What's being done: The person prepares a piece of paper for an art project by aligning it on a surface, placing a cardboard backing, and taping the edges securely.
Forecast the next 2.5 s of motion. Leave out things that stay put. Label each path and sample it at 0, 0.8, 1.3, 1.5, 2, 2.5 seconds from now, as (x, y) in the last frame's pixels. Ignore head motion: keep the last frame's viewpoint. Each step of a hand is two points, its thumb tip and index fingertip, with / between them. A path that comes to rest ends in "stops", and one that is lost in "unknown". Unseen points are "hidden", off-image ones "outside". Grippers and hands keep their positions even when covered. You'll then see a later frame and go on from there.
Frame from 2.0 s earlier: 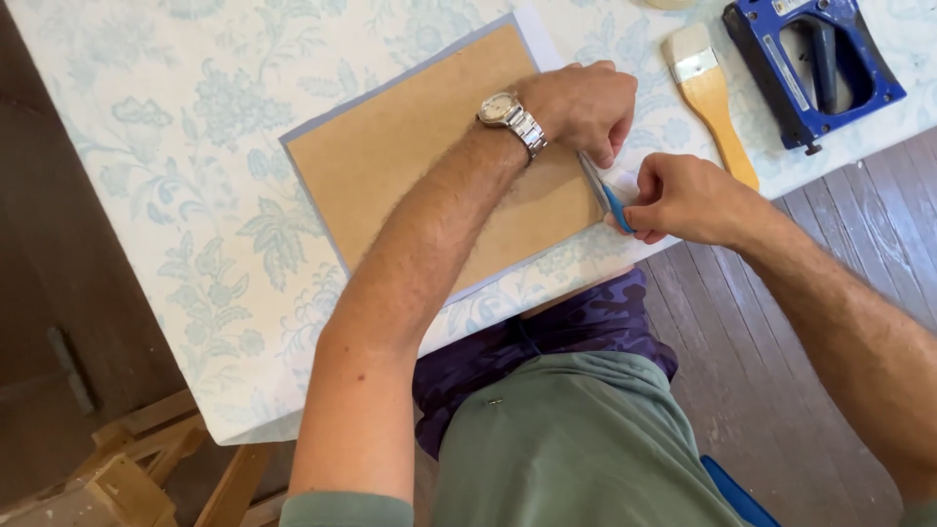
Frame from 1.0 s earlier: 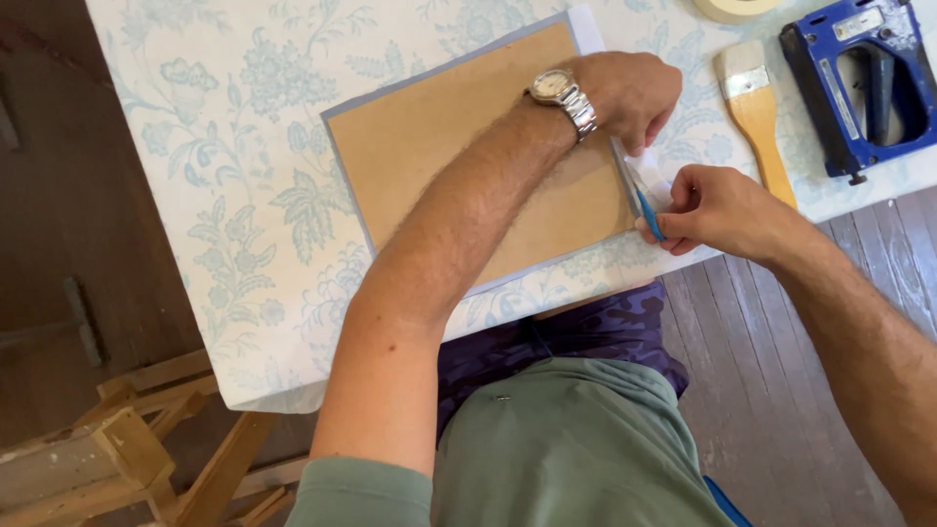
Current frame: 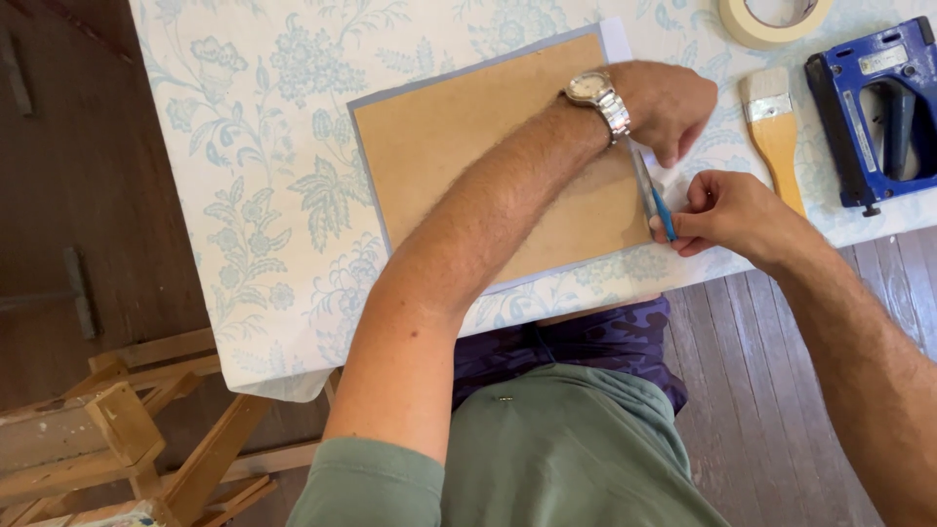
blue-handled scissors: (657, 203) (649, 194) (650, 189) (646, 185) (644, 178) (723, 208)
white paper strip: (666, 177) (657, 166) (653, 170) (652, 167) (655, 162) (660, 167)
left hand: (662, 162)/(673, 158) (643, 151)/(651, 142) (640, 150)/(647, 148) (647, 156)/(651, 149) stops
right hand: (658, 226)/(713, 206) (645, 218)/(699, 202) (647, 210)/(686, 207) (651, 207)/(671, 201) (651, 202)/(664, 198) (714, 231)/(750, 228)

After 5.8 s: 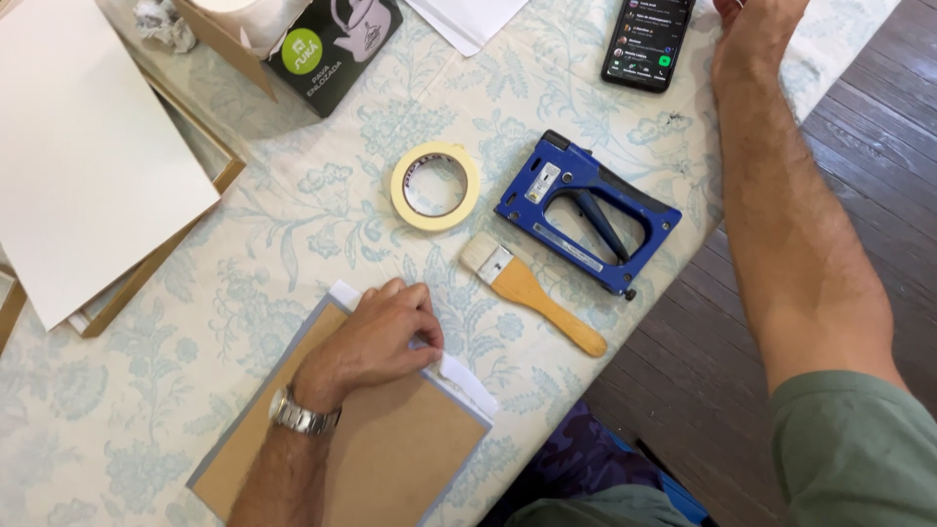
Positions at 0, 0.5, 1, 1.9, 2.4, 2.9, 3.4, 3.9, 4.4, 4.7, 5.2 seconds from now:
blue-handled scissors: hidden (562, 316) (497, 422) (489, 427) (484, 424) (443, 402) (442, 391) (429, 390) (429, 384) (426, 380) (417, 384)
white paper strip: (447, 366) (444, 363) (444, 362) (452, 358) (447, 350) (445, 341) (420, 334) (427, 336) (435, 331) (437, 327) (440, 324)
left hand: (439, 358)/(430, 359) (436, 356)/(427, 355) (433, 356)/(430, 355) (437, 348)/(436, 347) (436, 346)/(431, 331) (442, 338)/(443, 324) (401, 336)/(408, 327) (404, 326)/(414, 327) (415, 322)/(418, 321) (417, 317)/(423, 316) (419, 312)/(431, 310)

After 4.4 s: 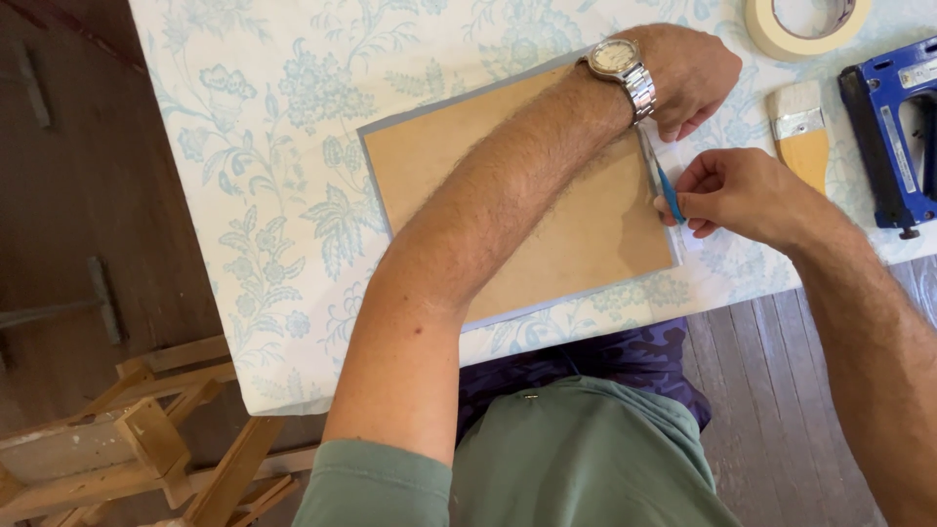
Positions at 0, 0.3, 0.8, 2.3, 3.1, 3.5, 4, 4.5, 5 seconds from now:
blue-handled scissors: (666, 187) (663, 183) (658, 179) (656, 164) (655, 157) (651, 147) (652, 137) stops
white paper strip: (674, 154) (673, 153) (672, 155) (668, 144) (666, 125) (666, 126) (666, 123) stops
left hand: (659, 134)/(668, 134) (660, 132)/(671, 134) (662, 130)/(675, 135) (665, 115)/(673, 121) (642, 94)/(656, 88) (648, 102)/(658, 92) (650, 104)/(659, 98) (636, 79)/(652, 68) (640, 81)/(651, 70)
right hand: (676, 203)/(681, 207) (670, 199)/(677, 203) (652, 194)/(675, 198) (642, 179)/(670, 187) (645, 176)/(679, 179) (639, 165)/(672, 167) (646, 154)/(670, 158) stops

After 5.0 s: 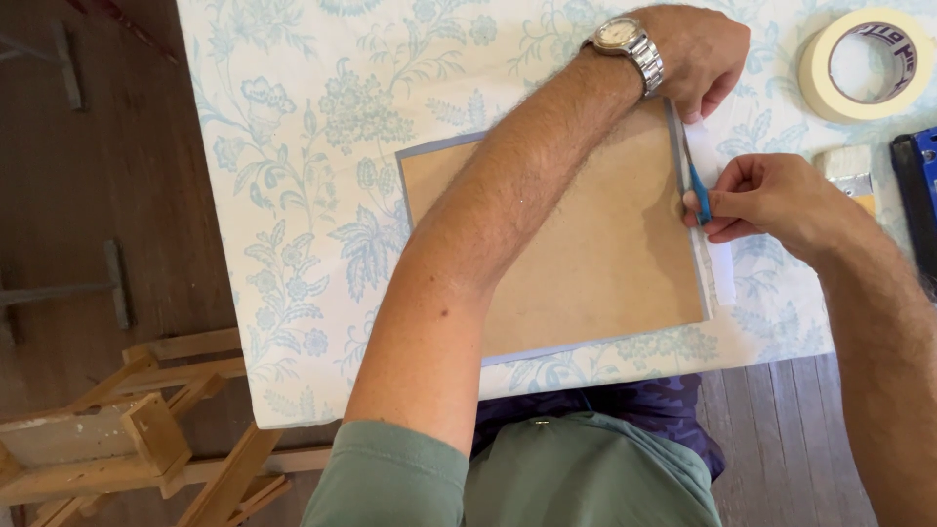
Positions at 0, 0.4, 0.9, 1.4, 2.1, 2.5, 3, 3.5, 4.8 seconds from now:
blue-handled scissors: (695, 181) (691, 174) (691, 167) (686, 158) (683, 147) (683, 144) (685, 145) (763, 147) (757, 185)
white paper strip: (707, 161) (707, 160) (708, 158) (716, 224) (713, 220) (713, 220) (710, 219) outside hidden
left hand: (681, 122)/(693, 112) (684, 122)/(696, 115) (688, 121)/(700, 113) (689, 109)/(706, 107) (682, 104)/(713, 96) (682, 104)/(717, 98) (691, 97)/(723, 94) outside (364, 327)/(343, 296)
right hand: (684, 199)/(716, 204) (677, 193)/(714, 199) (680, 185)/(715, 189) (674, 170)/(717, 180) (674, 165)/(713, 171) (671, 158)/(718, 166) (679, 160)/(711, 159) (775, 173)/(774, 164) (869, 269)/(879, 281)

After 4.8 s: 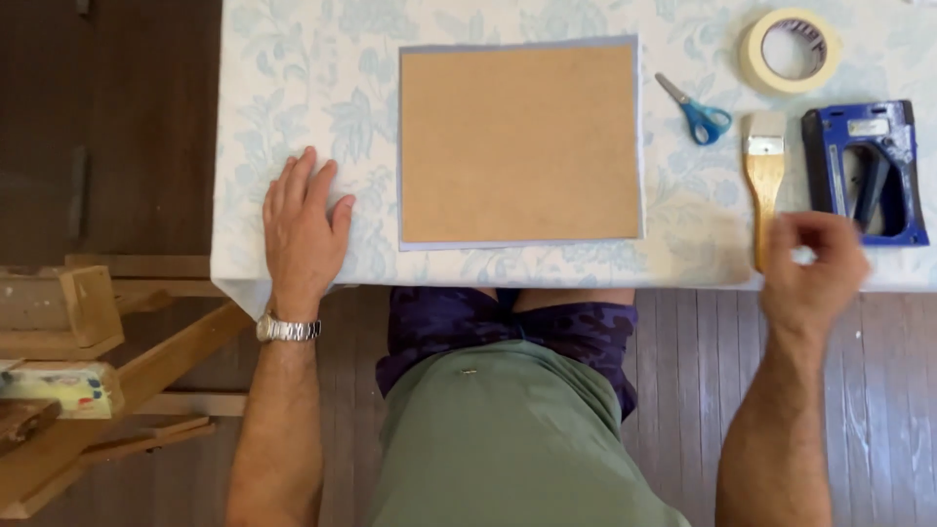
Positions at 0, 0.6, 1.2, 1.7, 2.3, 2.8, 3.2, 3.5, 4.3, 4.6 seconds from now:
roll of masking tape: (791, 51) (770, 38) (584, 239) (604, 245) (620, 251) (572, 270) (567, 315) (549, 371) (532, 361) (531, 332)
left hand: (345, 198)/(332, 165) (339, 202)/(335, 192) (525, 250)/(527, 222) (540, 255)/(522, 245) (553, 262)/(539, 270) (498, 241)/(504, 227) (538, 303)/(541, 291) (527, 326)/(539, 324) (494, 345)/(509, 351) (506, 338)/(519, 346)
right hand: (782, 215)/(788, 224) (750, 68)/(767, 52) (621, 276)/(675, 195) (621, 271)/(638, 241) (604, 289)/(584, 294) (590, 282)/(596, 244) (586, 276)/(569, 247) (540, 324)/(520, 323) (533, 368)/(525, 346) (531, 360)/(521, 340)

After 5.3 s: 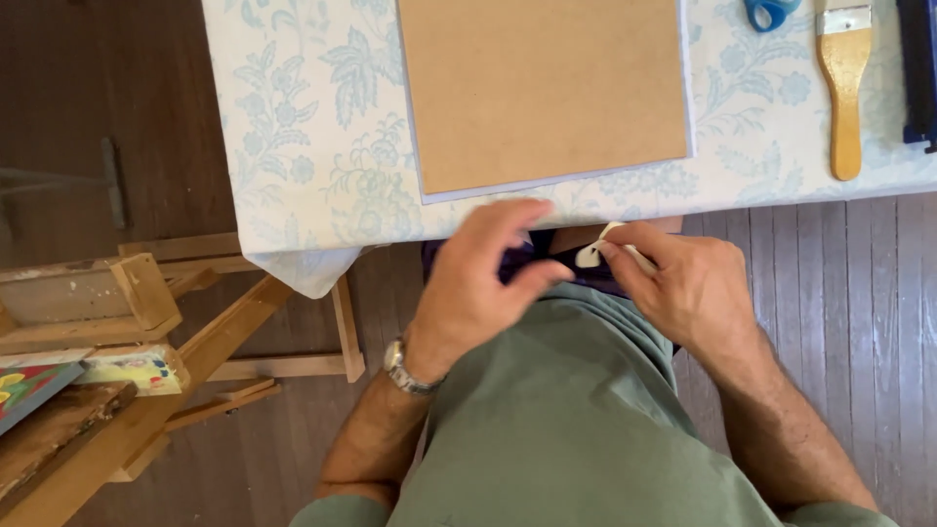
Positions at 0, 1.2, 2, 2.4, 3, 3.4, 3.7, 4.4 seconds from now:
roll of masking tape: (621, 246) (615, 263) (596, 243) (595, 228) (631, 196) (637, 226) (718, 177) (801, 83)
small piece of masking tape: hidden hidden hidden hidden hidden hidden (421, 199) (548, 231)
left hand: (574, 264)/(549, 204) (268, 243)/(254, 251) (557, 268)/(539, 273) (557, 220)/(533, 225) (561, 221)/(518, 175) (530, 220)/(525, 229) (405, 196)/(418, 199) (550, 245)/(549, 216)
right hand: (614, 250)/(611, 239) (606, 288)/(606, 278) (564, 280)/(538, 248) (577, 236)/(560, 208) (590, 219)/(583, 210) (595, 276)/(583, 276) (643, 203)/(695, 261) (562, 226)/(562, 229)

